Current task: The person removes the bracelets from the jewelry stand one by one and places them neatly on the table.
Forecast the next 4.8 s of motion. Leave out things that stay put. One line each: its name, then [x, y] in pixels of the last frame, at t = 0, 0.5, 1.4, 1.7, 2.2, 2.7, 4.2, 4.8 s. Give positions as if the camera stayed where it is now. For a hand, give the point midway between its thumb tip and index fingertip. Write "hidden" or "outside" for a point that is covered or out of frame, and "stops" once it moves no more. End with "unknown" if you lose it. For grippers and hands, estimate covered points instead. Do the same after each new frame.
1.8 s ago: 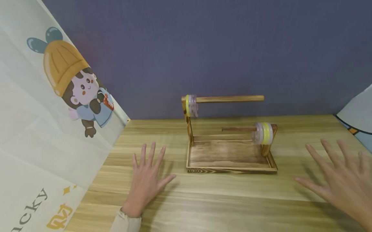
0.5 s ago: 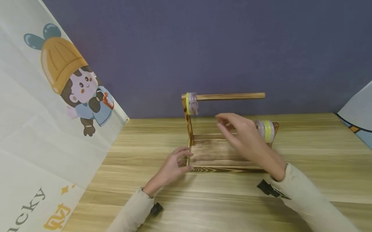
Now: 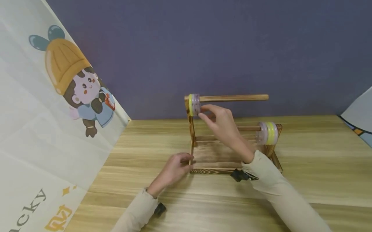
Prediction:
translucent mauve bangle: [198, 105] [198, 105] [204, 101] [212, 100] [230, 98] [251, 98] [290, 136] [285, 144]
right hand: [201, 111] [198, 113] [205, 110] [213, 110] [232, 109] [253, 107] [301, 130] [293, 143]

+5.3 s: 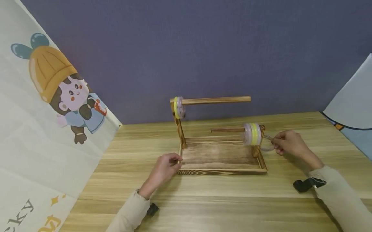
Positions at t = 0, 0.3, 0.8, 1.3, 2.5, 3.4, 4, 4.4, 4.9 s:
mottled purple bangle: [181, 108] [181, 108] [181, 108] [181, 108] [181, 108] [181, 106] [184, 103] [192, 101] [203, 100]
right hand: [275, 142] [275, 143] [276, 144] [279, 135] [207, 120] [182, 115] [186, 111] [193, 110] [205, 108]

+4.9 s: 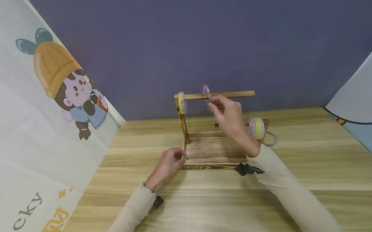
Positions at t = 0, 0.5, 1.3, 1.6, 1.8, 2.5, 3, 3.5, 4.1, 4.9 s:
mottled purple bangle: [207, 95] [218, 97] [242, 96] [252, 95] [260, 96] [291, 108] [290, 126] [288, 134] [289, 137] [290, 140]
right hand: [210, 103] [223, 104] [247, 102] [258, 101] [271, 99] [305, 105] [304, 122] [301, 130] [301, 137] [302, 139]

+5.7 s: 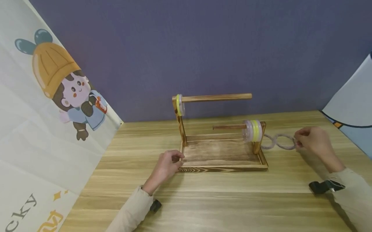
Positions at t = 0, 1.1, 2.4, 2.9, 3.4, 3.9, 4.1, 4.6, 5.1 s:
pale lavender bangle: [181, 105] [181, 105] [181, 106] [187, 106] [207, 101] [219, 100] [225, 98] [244, 96] [264, 98]
right hand: [299, 135] [232, 105] [180, 116] [186, 115] [206, 112] [223, 109] [228, 107] [248, 105] [273, 106]

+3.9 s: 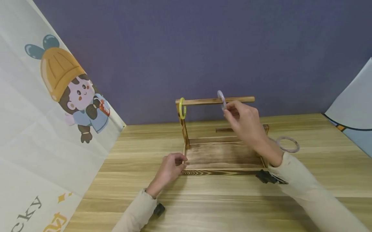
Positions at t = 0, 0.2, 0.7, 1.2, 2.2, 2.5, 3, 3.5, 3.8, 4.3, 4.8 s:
pale lavender bangle: [222, 101] [227, 99] [246, 97] [265, 99] [293, 120] [300, 125] [310, 137] [311, 142] [311, 143] [310, 145] hidden
right hand: [226, 110] [231, 108] [250, 105] [274, 106] [310, 119] [318, 123] [327, 132] [329, 139] [329, 143] [327, 144] unknown

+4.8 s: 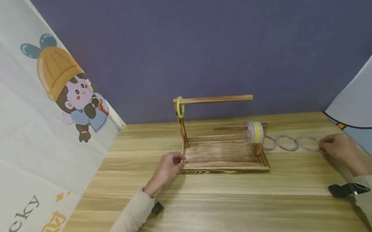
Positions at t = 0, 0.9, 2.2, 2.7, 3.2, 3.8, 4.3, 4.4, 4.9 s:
yellow bangle: [180, 107] [180, 107] [180, 107] [180, 107] [183, 104] [197, 101] [213, 100] [215, 100] [232, 99]

